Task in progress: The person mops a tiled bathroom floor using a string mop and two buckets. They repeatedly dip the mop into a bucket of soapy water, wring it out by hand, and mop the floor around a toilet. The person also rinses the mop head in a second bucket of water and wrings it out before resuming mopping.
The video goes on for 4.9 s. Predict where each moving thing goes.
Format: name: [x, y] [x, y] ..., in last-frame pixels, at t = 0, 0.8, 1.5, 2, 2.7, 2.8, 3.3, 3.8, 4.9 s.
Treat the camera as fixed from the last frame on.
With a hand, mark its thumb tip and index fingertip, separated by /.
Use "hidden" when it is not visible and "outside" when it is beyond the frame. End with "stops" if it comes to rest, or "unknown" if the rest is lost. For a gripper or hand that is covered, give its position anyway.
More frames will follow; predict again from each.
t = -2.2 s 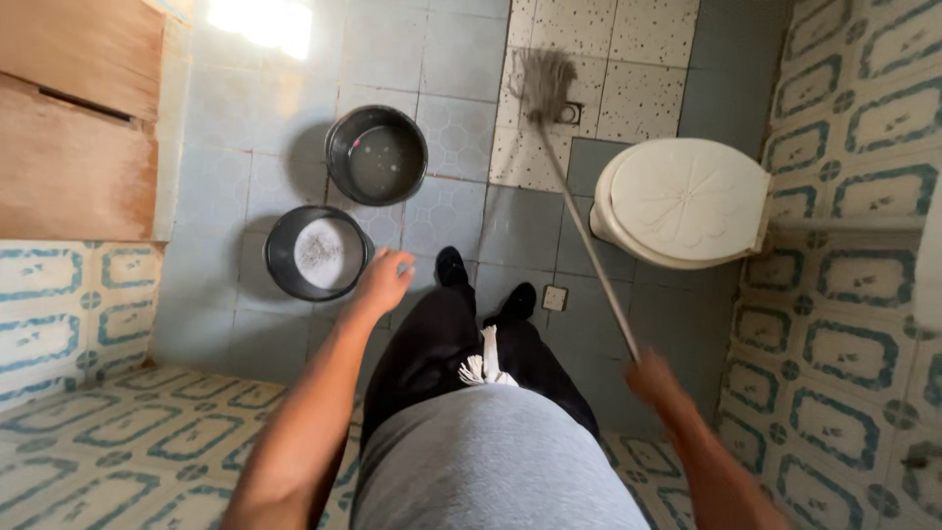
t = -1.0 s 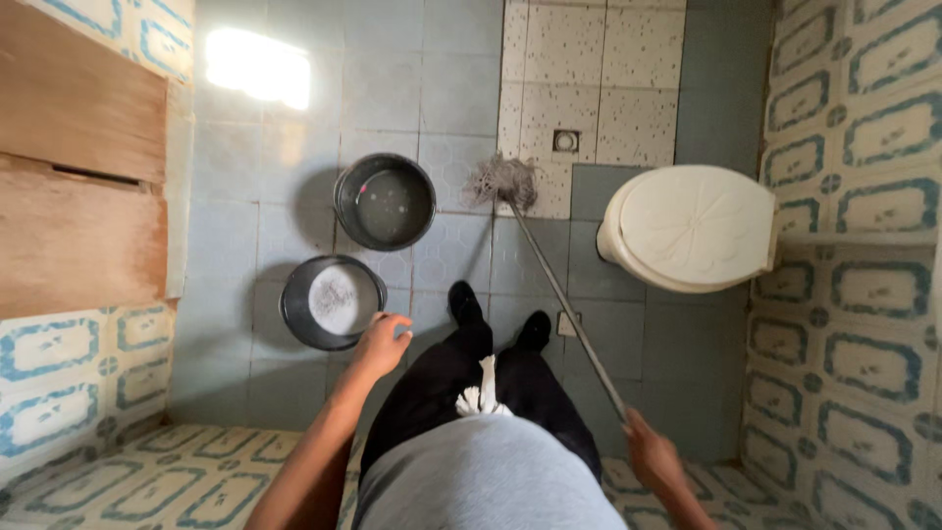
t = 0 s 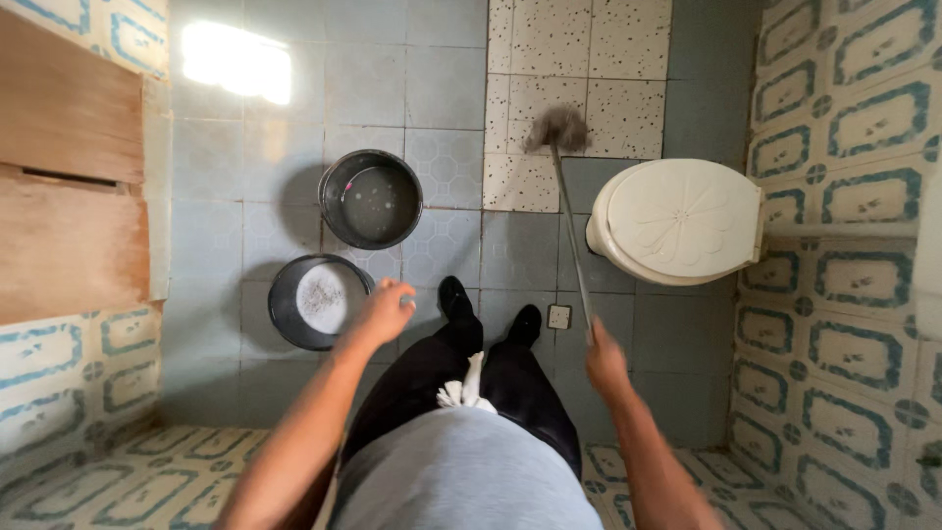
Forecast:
string mop with metal handle: [558, 132] [544, 168] [575, 112] [560, 145] [525, 135] [531, 122] outside [557, 31] [518, 55]
left hand: [411, 305]/[411, 293] [402, 316]/[401, 304] [421, 301]/[422, 290] [441, 253]/[443, 240] [409, 277]/[407, 265] [407, 282]/[406, 270] [482, 169]/[481, 152] [492, 117]/[480, 108] [453, 158]/[445, 151]
right hand: [593, 349]/[595, 335] [586, 371]/[585, 369] [595, 364]/[610, 345] [598, 363]/[598, 380] [616, 399]/[615, 404] [605, 372]/[606, 375] [622, 153]/[626, 135] [675, 257]/[671, 253] [637, 260]/[635, 242]

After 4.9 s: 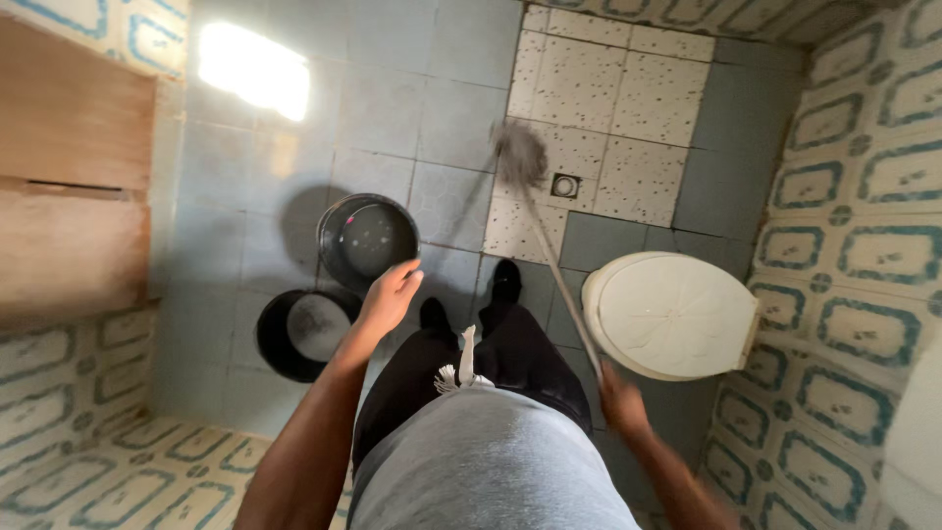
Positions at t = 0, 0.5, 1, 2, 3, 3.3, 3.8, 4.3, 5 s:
string mop with metal handle: [518, 153] [567, 42] [618, 132] [625, 67] [492, 255] [493, 257] [485, 283] [481, 234] [524, 237]
left hand: [420, 276]/[417, 262] [435, 249]/[434, 230] [452, 274]/[449, 257] [462, 282]/[460, 260] [334, 448]/[336, 422] [333, 457]/[337, 429] [335, 449]/[336, 424] [300, 428]/[302, 400] [339, 427]/[341, 404]
right hand: [596, 385]/[598, 365] [634, 229]/[640, 208] [619, 361]/[606, 361] [663, 298]/[672, 284] [540, 423]/[532, 440] [546, 416]/[538, 441] outside [505, 409]/[512, 433] [556, 401]/[554, 421]

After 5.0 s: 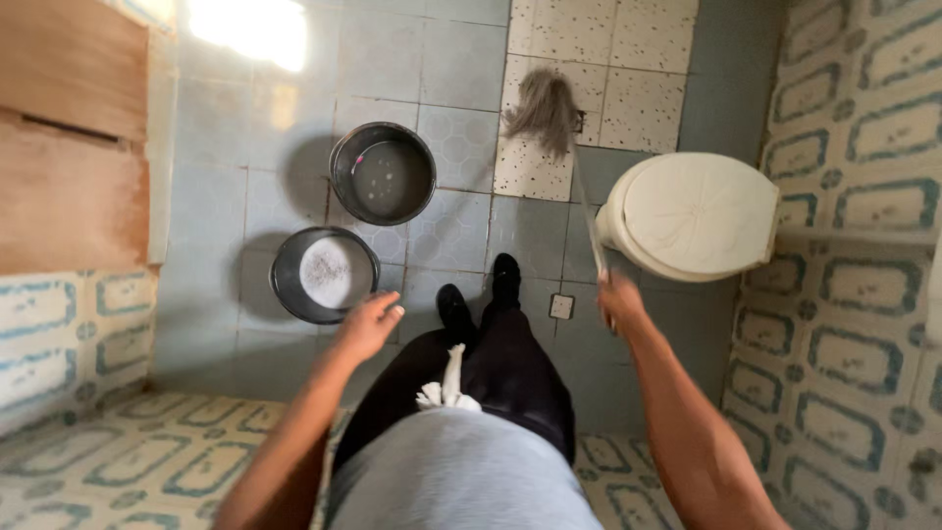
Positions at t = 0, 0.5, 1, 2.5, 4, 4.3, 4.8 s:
string mop with metal handle: [548, 112] [520, 100] [539, 119] [587, 60] [490, 117] [441, 100] [292, 302]
left hand: [401, 310]/[397, 294] [413, 291]/[409, 275] [500, 286]/[499, 263] [428, 302]/[424, 282] [609, 328]/[608, 324] [559, 314]/[556, 312] [447, 348]/[449, 348]
right hand: [601, 271]/[601, 292] [630, 345]/[635, 340] [605, 312]/[609, 292] [651, 237]/[647, 234] [650, 408]/[660, 411] [595, 383]/[608, 389] [543, 398]/[552, 391]

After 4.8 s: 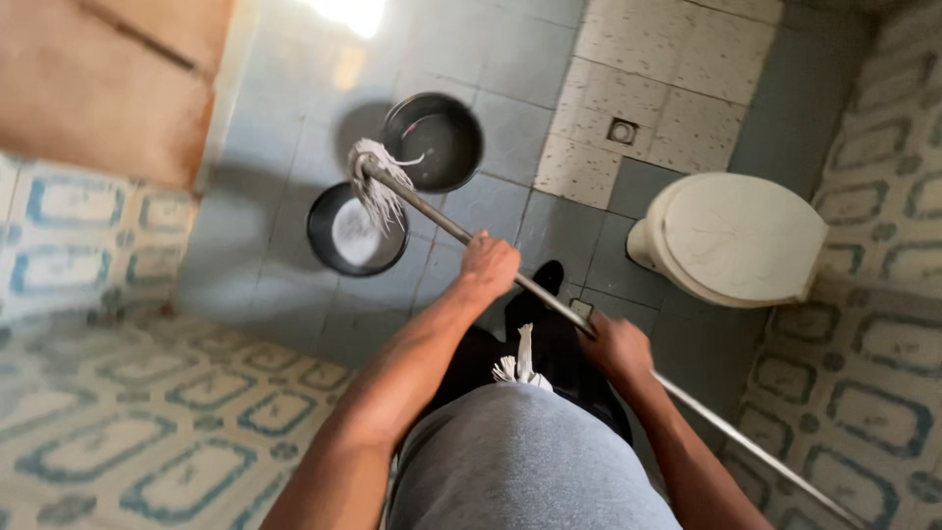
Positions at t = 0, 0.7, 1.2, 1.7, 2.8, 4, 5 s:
string mop with metal handle: [377, 174] [310, 196] [354, 190] [392, 176] [369, 190] [357, 187] [349, 200]
left hand: [503, 264]/[503, 266] [429, 239]/[435, 241] [386, 233]/[386, 224] [359, 229]/[363, 228] [348, 211]/[351, 210] [349, 175]/[354, 175] [341, 178]/[343, 176]
right hand: [583, 335]/[591, 332] [431, 250]/[439, 248] [423, 223]/[430, 214] [400, 204]/[402, 199] [377, 206]/[383, 204] [356, 163]/[353, 181] [342, 215]/[345, 213]

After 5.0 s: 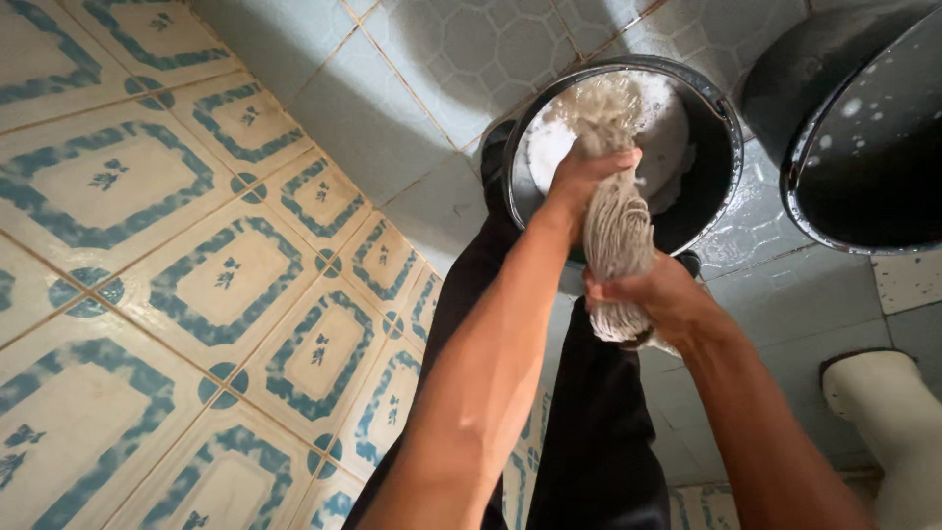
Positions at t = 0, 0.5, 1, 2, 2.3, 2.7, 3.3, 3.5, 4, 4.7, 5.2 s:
string mop with metal handle: [618, 236] [604, 219] [635, 271] [621, 253] [626, 262] [604, 285] [616, 277] [693, 301] [858, 227] [847, 148] [806, 138]
left hand: [628, 157]/[623, 138] [629, 148]/[599, 123] [544, 188]/[598, 152] [660, 195]/[649, 188] [650, 210]/[651, 204] [627, 241]/[624, 232] [574, 195]/[582, 199] [627, 249]/[635, 224] [809, 252]/[825, 218] [769, 246]/[783, 217] [746, 234]/[766, 216]
right hand: [596, 291]/[592, 266] [574, 253]/[588, 230] [662, 329]/[623, 308] [578, 264]/[596, 264] [576, 269]/[582, 260] [543, 300]/[549, 273] [647, 359]/[669, 327] [747, 370]/[760, 344] [851, 263]/[882, 261] [809, 187]/[817, 165] [765, 188]/[774, 167]

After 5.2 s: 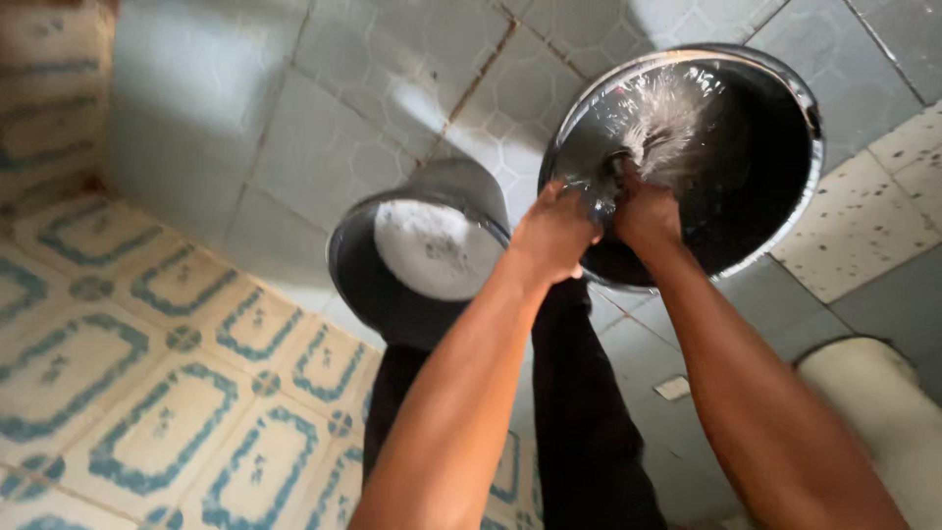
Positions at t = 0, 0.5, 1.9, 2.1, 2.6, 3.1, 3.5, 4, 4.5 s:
string mop with metal handle: [655, 132] [656, 143] [663, 235] [682, 254] [713, 283] [689, 309] [661, 299] [762, 389] [701, 357]
left hand: [574, 263]/[592, 241] [561, 266]/[576, 240] [692, 209]/[686, 214] [689, 209]/[676, 209] [660, 153]/[669, 173] [700, 208]/[700, 195] [694, 210]/[672, 162] [643, 250]/[716, 241] [737, 218]/[728, 224]
right hand: [620, 193]/[630, 167] [654, 237]/[673, 192] [724, 296]/[646, 299] [756, 230]/[660, 222] [739, 353]/[681, 288] [677, 392]/[659, 351] [627, 328]/[627, 302] [809, 499]/[725, 433] [667, 423]/[658, 393]

